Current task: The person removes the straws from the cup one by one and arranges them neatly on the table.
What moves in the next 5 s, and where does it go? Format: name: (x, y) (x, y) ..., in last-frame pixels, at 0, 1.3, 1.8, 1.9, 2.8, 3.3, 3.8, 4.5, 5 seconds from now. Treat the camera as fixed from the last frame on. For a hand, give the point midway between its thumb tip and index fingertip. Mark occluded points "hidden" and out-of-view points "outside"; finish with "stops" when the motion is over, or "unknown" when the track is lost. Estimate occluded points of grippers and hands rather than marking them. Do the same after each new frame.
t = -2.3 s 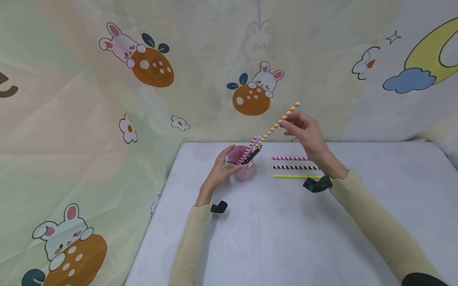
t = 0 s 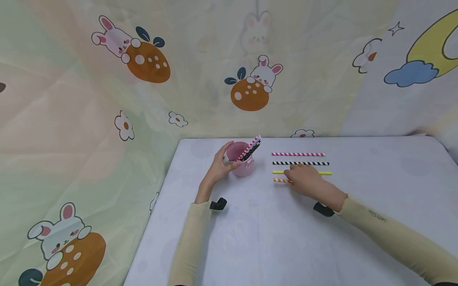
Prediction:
right hand: (293, 182) (290, 181) (284, 173) (282, 169) (271, 148) (264, 141) (259, 141) (254, 145) (253, 147)

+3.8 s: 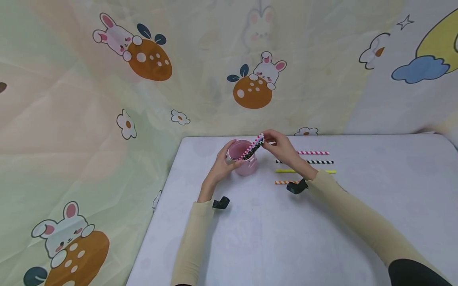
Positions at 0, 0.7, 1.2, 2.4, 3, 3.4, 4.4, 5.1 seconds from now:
dark pink and white striped straw: (251, 147) (251, 146) (251, 146) (258, 135) (276, 119) (288, 122) (317, 180) (310, 193)
right hand: (262, 140) (257, 143) (256, 146) (265, 129) (283, 115) (293, 121) (306, 182) (300, 192)

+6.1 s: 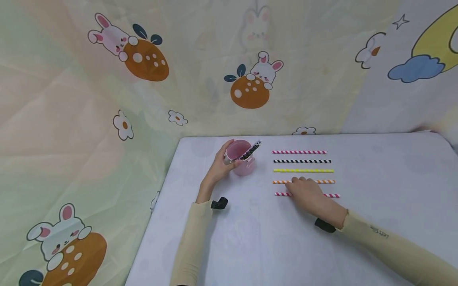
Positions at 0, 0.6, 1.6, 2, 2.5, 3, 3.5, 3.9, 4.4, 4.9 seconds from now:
right hand: (295, 193) (293, 191) (267, 149) (258, 146) (256, 148) (255, 147) (253, 146) (252, 148) (252, 149) (255, 146)

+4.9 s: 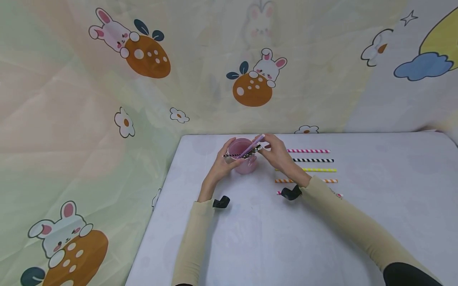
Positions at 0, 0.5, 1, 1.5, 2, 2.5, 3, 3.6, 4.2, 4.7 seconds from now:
lavender straw: (253, 145) (257, 137) (269, 126) (289, 127) (308, 138) (322, 184) (314, 204) (312, 207) stops
right hand: (257, 145) (261, 132) (274, 122) (293, 126) (310, 140) (310, 187) (301, 205) (297, 207) (298, 207) (296, 203)

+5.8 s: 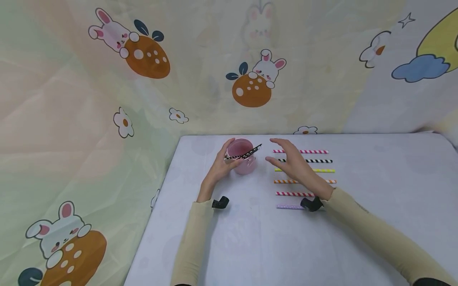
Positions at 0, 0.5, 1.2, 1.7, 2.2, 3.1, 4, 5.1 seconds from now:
thin solid black straw: (252, 149) (252, 149) (251, 150) (250, 150) (250, 149) (263, 131) (318, 124) (355, 143)
right hand: (271, 151) (261, 147) (255, 150) (252, 153) (254, 151) (271, 129) (325, 122) (347, 143)

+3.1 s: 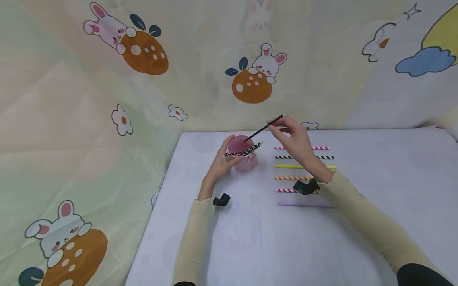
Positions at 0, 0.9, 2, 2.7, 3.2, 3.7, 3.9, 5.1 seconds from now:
thin solid black straw: (263, 128) (320, 120) (357, 139) (367, 148) stops
right hand: (272, 126) (327, 119) (349, 139) (356, 147) (356, 147) (356, 147) (357, 146) (314, 128)

